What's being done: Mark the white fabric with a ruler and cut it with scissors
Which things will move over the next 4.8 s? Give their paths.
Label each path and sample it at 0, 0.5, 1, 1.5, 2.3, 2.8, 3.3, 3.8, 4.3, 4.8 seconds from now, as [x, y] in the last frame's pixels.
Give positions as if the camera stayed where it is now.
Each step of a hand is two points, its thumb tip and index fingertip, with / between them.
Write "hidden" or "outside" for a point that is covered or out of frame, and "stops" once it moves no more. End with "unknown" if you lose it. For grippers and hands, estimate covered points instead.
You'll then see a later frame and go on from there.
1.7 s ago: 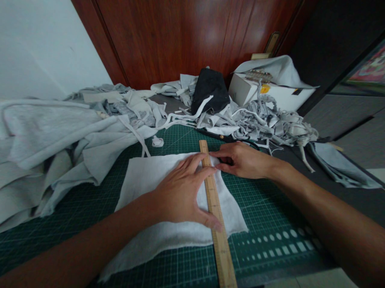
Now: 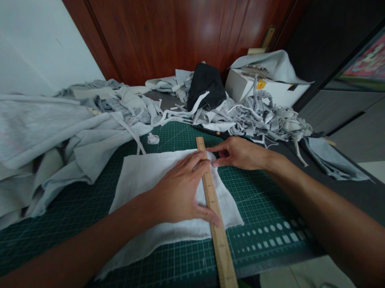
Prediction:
left hand: [224, 224]/[216, 170] [225, 223]/[217, 170] [222, 222]/[217, 169] [217, 223]/[215, 169] stops
right hand: [211, 166]/[201, 158] [211, 166]/[201, 157] [211, 166]/[202, 157] [212, 166]/[204, 155] [216, 170]/[213, 167] [217, 178]/[213, 175] [213, 183]/[207, 179] [218, 194]/[209, 184] [222, 208]/[206, 169] [225, 217]/[206, 157]

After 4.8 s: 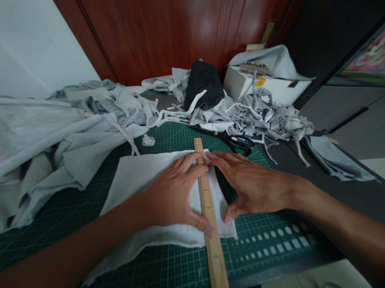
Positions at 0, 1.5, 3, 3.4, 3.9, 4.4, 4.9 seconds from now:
wooden ruler: [208, 210] [211, 212] [212, 211] [214, 215] [214, 215] [214, 217] [210, 207]
left hand: [211, 231]/[212, 168] [222, 233]/[217, 169] [220, 236]/[217, 169] [220, 237]/[215, 171] [220, 241]/[218, 169] [220, 245]/[215, 171] [219, 240]/[213, 182]
right hand: [223, 223]/[203, 159] [224, 225]/[205, 158] [221, 226]/[202, 157] [224, 229]/[203, 157] [224, 224]/[199, 160] [227, 230]/[197, 164] [201, 181]/[197, 154]

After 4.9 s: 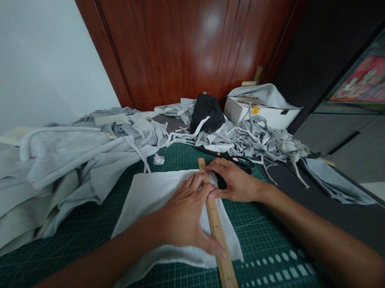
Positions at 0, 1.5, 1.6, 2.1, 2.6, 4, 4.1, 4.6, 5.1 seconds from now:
pink tailor's chalk: [235, 159] [235, 159] [235, 159] [239, 159] [212, 170] [217, 171] stops
left hand: [225, 259]/[218, 199] [228, 259]/[218, 190] stops
right hand: [207, 199]/[203, 172] [237, 165]/[243, 168] [238, 159]/[235, 164] [238, 160]/[242, 161] [206, 169]/[214, 169] [212, 170]/[217, 173] stops

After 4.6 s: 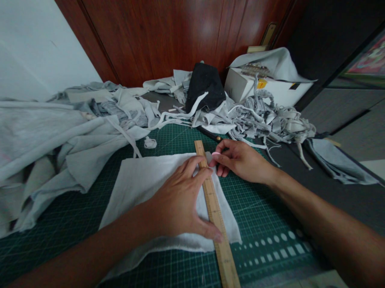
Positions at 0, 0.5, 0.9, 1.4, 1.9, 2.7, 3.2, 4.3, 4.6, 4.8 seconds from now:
pink tailor's chalk: [215, 154] [215, 154] [215, 154] [215, 154] [213, 150] [209, 151] [207, 150] stops
right hand: [211, 156]/[216, 157] [210, 156]/[216, 157] [209, 156]/[216, 157] [209, 154]/[214, 156] [207, 152]/[211, 148] [205, 152]/[208, 151] [208, 153]/[204, 150] [209, 153]/[204, 152] [209, 155]/[204, 155] [209, 153]/[202, 153]

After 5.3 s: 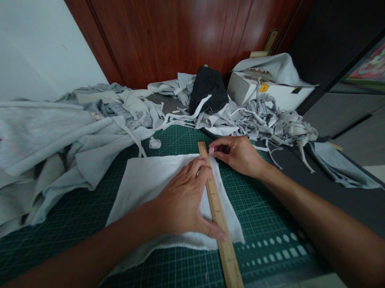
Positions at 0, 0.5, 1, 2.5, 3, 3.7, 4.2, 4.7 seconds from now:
pink tailor's chalk: [211, 150] [210, 152] [211, 155] [212, 161] [213, 164] [211, 154] [211, 158] [211, 155]
right hand: [215, 152]/[209, 151] [213, 153]/[207, 152] [212, 157]/[208, 158] [215, 164]/[212, 167] [216, 167]/[213, 170] [214, 156]/[209, 158] [214, 160]/[210, 163] [212, 154]/[212, 157]

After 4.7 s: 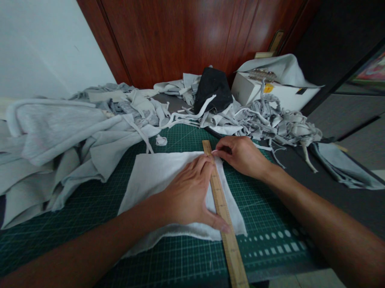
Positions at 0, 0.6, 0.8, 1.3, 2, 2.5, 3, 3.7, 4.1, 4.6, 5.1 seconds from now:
pink tailor's chalk: [215, 152] [217, 147] [217, 152] [215, 157] [217, 166] [225, 189] [236, 232] [229, 194] [224, 180] [227, 194] [237, 233]
right hand: [216, 152]/[216, 154] [215, 147]/[216, 149] [215, 153]/[214, 151] [217, 158]/[215, 157] [221, 168]/[219, 170] [228, 192]/[227, 196] [239, 235]/[243, 248] [228, 193]/[228, 192] [225, 182]/[224, 183] [226, 196]/[229, 200] [240, 241]/[241, 254]

